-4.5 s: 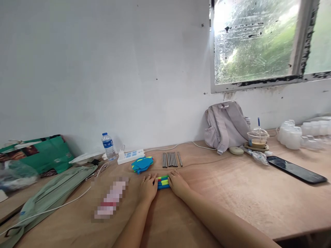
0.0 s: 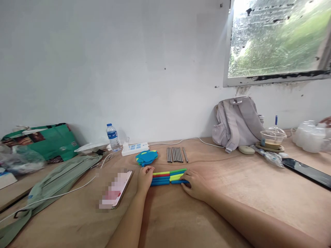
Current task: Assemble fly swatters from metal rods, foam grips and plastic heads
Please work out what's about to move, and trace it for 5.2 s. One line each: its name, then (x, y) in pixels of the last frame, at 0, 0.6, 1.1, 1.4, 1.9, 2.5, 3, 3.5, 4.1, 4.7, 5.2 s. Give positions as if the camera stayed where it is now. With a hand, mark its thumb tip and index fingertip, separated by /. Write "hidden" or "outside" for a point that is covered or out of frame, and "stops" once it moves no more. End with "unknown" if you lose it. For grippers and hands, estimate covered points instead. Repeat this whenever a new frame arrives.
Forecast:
metal rod: (185, 154) (185, 154) (185, 154) (185, 154) (185, 154) (185, 154) (185, 154) (185, 154) (185, 154) (185, 155) (195, 170)
left hand: (152, 168)/(155, 170) (150, 167)/(152, 168) (148, 168)/(151, 167) (149, 170)/(152, 168) (149, 171)/(153, 168) (153, 170)/(156, 171) (168, 178)/(167, 170) (168, 178)/(167, 170) (166, 177)/(166, 169) (177, 183)/(181, 180) (182, 183)/(186, 181)
right hand: (184, 184)/(180, 182) (187, 176)/(187, 176) (186, 186)/(184, 167) (186, 184)/(182, 167) (184, 182)/(179, 169) (184, 181)/(177, 171) (182, 180)/(177, 169) (182, 181)/(176, 172) (187, 172)/(182, 165) (193, 166)/(185, 165) (199, 178)/(193, 181)

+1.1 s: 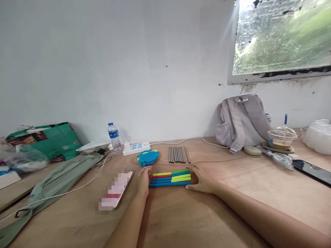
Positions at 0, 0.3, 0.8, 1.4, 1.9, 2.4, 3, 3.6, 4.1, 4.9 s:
metal rod: (188, 155) (188, 155) (188, 155) (188, 155) (188, 155) (188, 155) (188, 155) (187, 155) (198, 171) (206, 179)
left hand: (149, 168)/(152, 167) (150, 170)/(154, 168) (150, 171)/(154, 169) (154, 170)/(157, 171) (169, 179)/(168, 170) (169, 179)/(168, 170) (168, 177)/(168, 169) (178, 184)/(183, 181) (184, 184)/(188, 182) (175, 189)/(177, 183)
right hand: (189, 188)/(186, 168) (188, 186)/(184, 168) (186, 184)/(181, 169) (186, 182)/(179, 172) (185, 181)/(179, 170) (184, 182)/(178, 173) (189, 173)/(184, 165) (196, 167)/(187, 165) (202, 180)/(195, 183) (198, 182)/(196, 182)

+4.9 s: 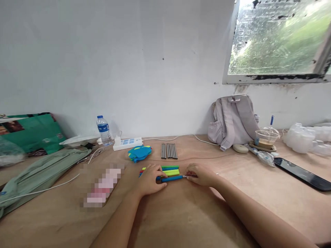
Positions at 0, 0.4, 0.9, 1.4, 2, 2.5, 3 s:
metal rod: (197, 175) (197, 175) (196, 172) (197, 171) (198, 177) (189, 171) (191, 172)
left hand: (166, 185)/(168, 179) (166, 183)/(168, 180) (169, 180)/(168, 180) (170, 179)/(171, 177) (177, 184)/(177, 181) (168, 175)/(167, 175) (173, 178)/(171, 178)
right hand: (188, 178)/(187, 178) (187, 178)/(185, 179) (187, 176)/(182, 176) (185, 181)/(181, 171) (183, 188)/(177, 179) (192, 174)/(188, 172) (190, 174)/(190, 172)

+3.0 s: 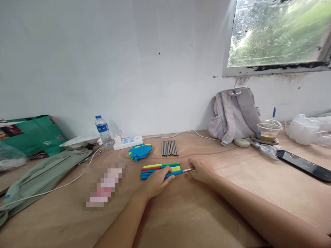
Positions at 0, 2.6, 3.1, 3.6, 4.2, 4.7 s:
blue foam grip: (174, 174) (216, 150) (225, 158) (224, 158) (226, 158) (217, 156)
metal rod: (192, 169) (198, 157) (198, 160) (198, 160) stops
blue plastic swatter head: (140, 151) (146, 150) (169, 165) (168, 166) (168, 166) (167, 170)
left hand: (174, 176)/(173, 175) (144, 152)/(139, 145) (169, 164)/(162, 155) (169, 165)/(162, 156) (169, 165)/(156, 149) (173, 169)/(171, 163)
right hand: (192, 171)/(191, 168) (193, 154)/(200, 156) (209, 148)/(199, 159) (205, 151)/(199, 160) (201, 157)/(201, 157) (198, 158)/(197, 164)

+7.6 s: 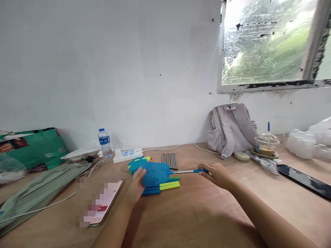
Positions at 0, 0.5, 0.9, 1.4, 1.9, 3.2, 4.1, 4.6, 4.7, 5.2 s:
blue foam grip: (203, 171) (236, 175) (238, 176) (240, 178) stops
metal rod: (184, 172) (220, 163) (221, 164) (223, 166) stops
blue plastic swatter head: (156, 174) (205, 153) (207, 154) (210, 156) stops
blue foam grip: (151, 193) (151, 193) (151, 193) (151, 193) (151, 193) (149, 193) (156, 202) (161, 198) (162, 198) (168, 185)
metal rod: hidden (176, 161) (176, 161) (176, 161) (176, 161) (198, 162) (185, 189) (187, 185) (188, 185) (192, 178)
left hand: (147, 167)/(149, 163) (126, 170)/(130, 169) (126, 170)/(129, 171) (137, 169)/(138, 172) (145, 172)/(145, 174) (154, 196)/(156, 194) (153, 211)/(154, 207) (159, 207)/(158, 203) (160, 206)/(159, 202) (168, 186)/(167, 188)
right hand: (200, 173)/(198, 171) (225, 162)/(227, 167) unknown

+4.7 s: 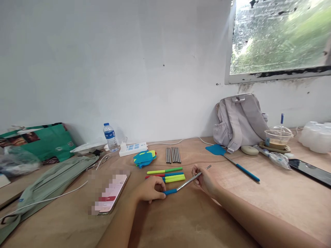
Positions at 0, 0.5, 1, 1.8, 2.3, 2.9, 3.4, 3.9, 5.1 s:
blue foam grip: (169, 192) (175, 179) (180, 182) (206, 184) (202, 171) (209, 175) hidden hidden (219, 168)
metal rod: (193, 178) (197, 172) (200, 175) (191, 163) (204, 154) (213, 154) (198, 157) (188, 164) (194, 172)
blue plastic swatter head: (144, 158) (144, 158) (144, 158) (145, 157) (145, 158) (154, 155) (158, 155) (165, 159) (167, 173)
left hand: (166, 198)/(165, 194) (173, 179)/(172, 181) (179, 185)/(178, 188) (147, 165)/(149, 164) (147, 164)/(149, 162) (150, 161)/(145, 150) (154, 163)/(150, 152) (160, 165)/(157, 154) (171, 178)/(163, 169)
right hand: (195, 165)/(196, 174) (195, 168)/(195, 172) (193, 175)/(194, 181) (192, 172)/(195, 176) (199, 160)/(199, 161) (210, 153)/(205, 157) (197, 162)/(198, 166) (193, 168)/(190, 169) (196, 173)/(192, 172)

